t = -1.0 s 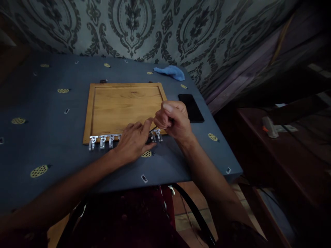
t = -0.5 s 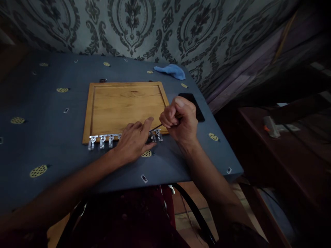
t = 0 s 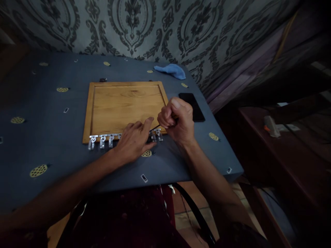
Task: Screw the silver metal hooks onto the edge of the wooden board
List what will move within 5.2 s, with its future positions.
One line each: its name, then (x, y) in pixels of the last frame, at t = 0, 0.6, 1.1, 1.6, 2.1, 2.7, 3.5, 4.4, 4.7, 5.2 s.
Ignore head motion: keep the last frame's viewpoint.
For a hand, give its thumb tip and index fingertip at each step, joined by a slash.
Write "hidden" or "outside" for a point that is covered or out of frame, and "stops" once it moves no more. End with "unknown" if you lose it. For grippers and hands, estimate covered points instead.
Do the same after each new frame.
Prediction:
yellow and black screwdriver: (165, 121) (164, 120) (170, 118) (166, 120) (163, 121) (173, 118) (167, 121) (165, 121) (181, 115) (177, 114)
right hand: (172, 99)/(168, 116) (171, 97)/(169, 116) (188, 86)/(180, 111) (178, 92)/(173, 115) (168, 99)/(167, 118) (192, 89)/(184, 113) (176, 97)/(173, 116) (170, 102)/(170, 121) (201, 89)/(195, 110) (196, 85)/(188, 109)

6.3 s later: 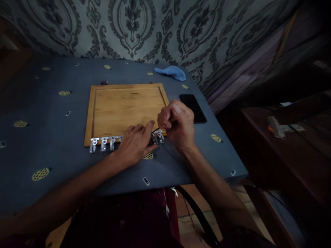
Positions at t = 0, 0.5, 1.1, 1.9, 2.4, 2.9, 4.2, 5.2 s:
yellow and black screwdriver: (165, 123) (163, 122) (164, 118) (168, 117) (178, 114) (175, 112) (156, 120) (150, 121)
left hand: (155, 144)/(154, 126) (155, 144)/(153, 128) (155, 144)/(154, 126) (154, 144)/(154, 125) (173, 162)/(174, 155) unknown
right hand: (173, 101)/(169, 120) (168, 104)/(163, 118) (173, 100)/(164, 115) (184, 98)/(172, 113) (210, 85)/(186, 103) (204, 85)/(181, 101) (168, 100)/(160, 116) (157, 104)/(149, 116)

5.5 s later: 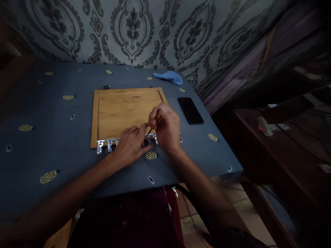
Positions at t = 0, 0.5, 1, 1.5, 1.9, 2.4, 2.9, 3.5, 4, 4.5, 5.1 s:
yellow and black screwdriver: (156, 121) (155, 125) (159, 124) (159, 123) (151, 127) (158, 120) (161, 120) (160, 123) (157, 121) (170, 116) (155, 120)
right hand: (160, 104)/(155, 119) (153, 108)/(150, 120) (159, 98)/(158, 106) (161, 97)/(157, 106) (147, 107)/(140, 119) (155, 113)/(155, 117) (156, 119)/(156, 120) (155, 128)/(153, 127) (148, 122)/(156, 124) (164, 111)/(166, 118) (147, 118)/(156, 125)

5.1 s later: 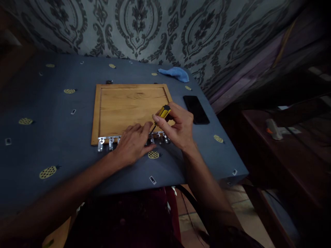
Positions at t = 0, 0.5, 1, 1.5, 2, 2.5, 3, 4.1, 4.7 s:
yellow and black screwdriver: (160, 118) (160, 119) (165, 121) (165, 123) (162, 122) (171, 118) (163, 119) stops
right hand: (152, 115)/(161, 123) (149, 121)/(161, 124) (159, 126)/(157, 120) (155, 130)/(161, 128) (151, 127)/(162, 128) (158, 118)/(164, 119) (154, 120)/(162, 124) (158, 131)/(158, 128) (156, 127)/(160, 128)

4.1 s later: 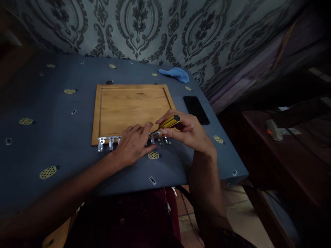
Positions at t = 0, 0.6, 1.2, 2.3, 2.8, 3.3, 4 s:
yellow and black screwdriver: (165, 124) (164, 122) (177, 115) (169, 125) stops
right hand: (158, 132)/(158, 129) (156, 128)/(161, 128) (170, 116)/(170, 117) (161, 126)/(161, 126) (157, 129)/(162, 132) (164, 128)/(159, 125) (167, 126)/(162, 127)

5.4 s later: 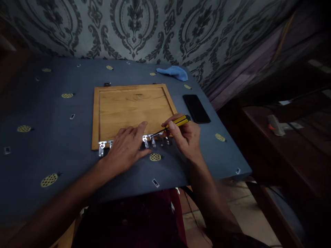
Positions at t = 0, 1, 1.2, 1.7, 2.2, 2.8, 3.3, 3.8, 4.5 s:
yellow and black screwdriver: (171, 125) (162, 127) (161, 126) (156, 124) (152, 126) (155, 124) (156, 126) (153, 127) (155, 124)
right hand: (168, 122)/(165, 129) (156, 125)/(154, 129) (156, 125)/(154, 129) (146, 127)/(150, 130) (149, 131)/(144, 126) (146, 129)/(149, 124) (147, 130)/(155, 126) (143, 128)/(148, 126) (151, 128)/(153, 103)

